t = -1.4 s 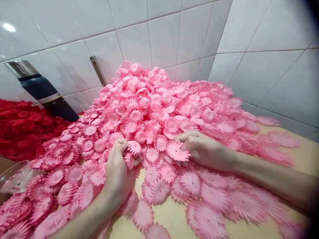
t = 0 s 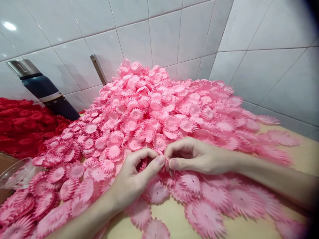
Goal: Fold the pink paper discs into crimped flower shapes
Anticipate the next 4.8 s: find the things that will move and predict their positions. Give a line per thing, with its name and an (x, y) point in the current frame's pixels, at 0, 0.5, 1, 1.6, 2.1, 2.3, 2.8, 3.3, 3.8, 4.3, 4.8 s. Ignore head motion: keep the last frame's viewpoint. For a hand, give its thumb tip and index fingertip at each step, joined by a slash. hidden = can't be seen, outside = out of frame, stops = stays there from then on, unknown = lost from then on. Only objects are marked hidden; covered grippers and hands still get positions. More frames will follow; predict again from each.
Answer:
pink fringed paper disc: (165, 162) (167, 163) (167, 165) (171, 152) (162, 151) (164, 156) (163, 156) (161, 154) (164, 156) (159, 153) (158, 150)
left hand: (166, 159)/(164, 170) (168, 162)/(164, 169) (166, 161)/(165, 169) (141, 143)/(143, 156) (160, 154)/(157, 151) (167, 159)/(162, 157) (166, 159)/(163, 160) (157, 151)/(159, 161) (166, 160)/(164, 164) (148, 147)/(148, 156) (149, 145)/(144, 148)
right hand: (168, 169)/(166, 171) (169, 175)/(170, 173) (169, 177)/(169, 174) (172, 147)/(184, 154) (167, 155)/(171, 162) (166, 160)/(168, 165) (166, 162)/(168, 167) (165, 161)/(171, 167) (166, 159)/(171, 168) (166, 155)/(173, 167) (164, 152)/(170, 163)

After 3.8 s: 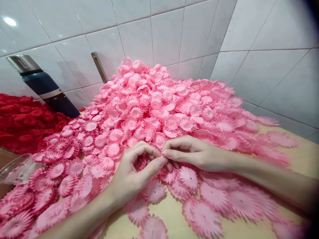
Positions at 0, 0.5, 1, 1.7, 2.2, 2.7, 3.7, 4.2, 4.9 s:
pink fringed paper disc: (163, 155) (158, 151) (157, 148) (163, 156) (164, 157) (164, 161) (161, 155) (165, 155) (166, 161)
left hand: (166, 158)/(163, 163) (148, 146)/(147, 155) (149, 143)/(143, 146) (166, 159)/(164, 164) (164, 158)/(163, 163) (171, 169)/(165, 153) (163, 160)/(157, 147) (160, 154)/(157, 148) (169, 164)/(169, 165)
right hand: (165, 158)/(170, 166) (165, 154)/(172, 165) (163, 150)/(169, 162) (163, 158)/(170, 165) (164, 161)/(171, 167) (163, 169)/(171, 172) (163, 169)/(164, 167) (162, 164)/(172, 166) (164, 166)/(181, 164)

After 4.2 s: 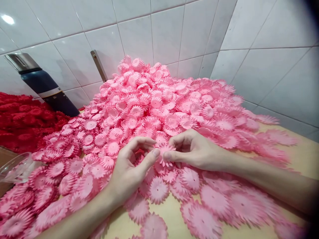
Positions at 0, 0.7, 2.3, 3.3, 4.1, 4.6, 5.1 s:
pink fringed paper disc: (165, 153) (166, 159) (163, 153) (128, 131) hidden hidden hidden
layered pink fringed paper disc: hidden hidden hidden hidden (166, 146) (168, 155) (163, 149)
left hand: (160, 152)/(157, 146) (169, 162)/(169, 163) (159, 153)/(162, 163) (135, 136)/(130, 139) (163, 156)/(161, 148) (166, 159)/(164, 148) (165, 156)/(161, 155)
right hand: (162, 162)/(172, 164) (164, 164)/(181, 162) (165, 151)/(167, 160) (170, 135)/(174, 146) (163, 155)/(165, 148) (161, 152)/(164, 148) (164, 156)/(164, 157)

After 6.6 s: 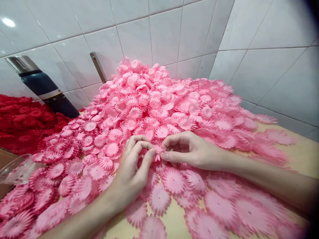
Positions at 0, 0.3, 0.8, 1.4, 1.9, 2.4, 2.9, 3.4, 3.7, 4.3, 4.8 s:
layered pink fringed paper disc: (159, 152) (160, 150) (160, 151) (167, 152) (160, 149) (162, 156) (161, 156) (162, 160) (162, 160) (162, 157) (164, 160)
left hand: (154, 150)/(156, 155) (157, 151)/(159, 158) (157, 153)/(158, 155) (134, 140)/(135, 142) (151, 151)/(153, 153) (161, 155)/(163, 161) (159, 153)/(159, 163) (160, 156)/(160, 164) (161, 155)/(162, 159) (162, 157)/(164, 163) (164, 159)/(164, 167)
right hand: (163, 163)/(163, 160) (162, 163)/(165, 159) (161, 167)/(163, 162) (170, 155)/(176, 156) (165, 159)/(171, 156) (165, 166)/(168, 161) (165, 165)/(164, 161) (167, 171)/(166, 164) (166, 169)/(167, 166) (164, 163)/(167, 168) (165, 162)/(169, 169)

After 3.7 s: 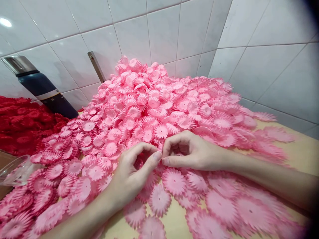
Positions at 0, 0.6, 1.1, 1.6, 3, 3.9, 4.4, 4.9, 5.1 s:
thick stack of pink paper discs: hidden hidden hidden hidden (137, 171) (141, 162) (159, 148) (160, 151) (159, 153)
left hand: (160, 155)/(161, 158) (161, 156)/(163, 163) (162, 159)/(163, 166) (162, 157)/(164, 165) (127, 136)/(131, 168) (147, 164)/(144, 149) (161, 158)/(158, 141) (161, 156)/(161, 143) (162, 155)/(163, 142)
right hand: (165, 169)/(166, 166) (163, 163)/(166, 167) (164, 161)/(168, 169) (164, 172)/(168, 172) (165, 180)/(171, 172) (168, 186)/(144, 168) (165, 153)/(165, 145) (167, 159)/(169, 148) (168, 162)/(168, 149)

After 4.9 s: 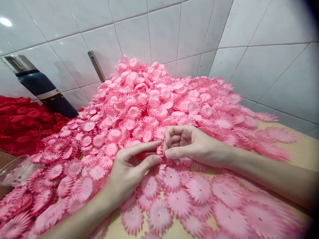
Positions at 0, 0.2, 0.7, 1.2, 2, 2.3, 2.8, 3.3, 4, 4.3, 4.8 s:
thick stack of pink paper discs: (161, 151) (160, 153) (159, 150) (156, 151) (160, 148) (160, 151) (161, 153) (162, 155) (163, 156) (161, 151) (169, 145)
left hand: (162, 156)/(162, 143) (163, 156)/(163, 142) (161, 155)/(164, 155) (159, 152)/(158, 164) (161, 155)/(160, 141) (164, 161)/(164, 149) (167, 162)/(158, 149) (160, 152)/(160, 159) (161, 153)/(162, 158) (158, 151)/(158, 156) (134, 139)/(132, 143)
right hand: (168, 159)/(170, 149) (169, 162)/(169, 149) (168, 159)/(169, 150) (166, 151)/(169, 148) (166, 157)/(169, 148) (167, 155)/(169, 149) (166, 161)/(169, 150) (167, 161)/(168, 150) (164, 157)/(164, 155) (165, 155)/(165, 144) (170, 143)/(174, 136)

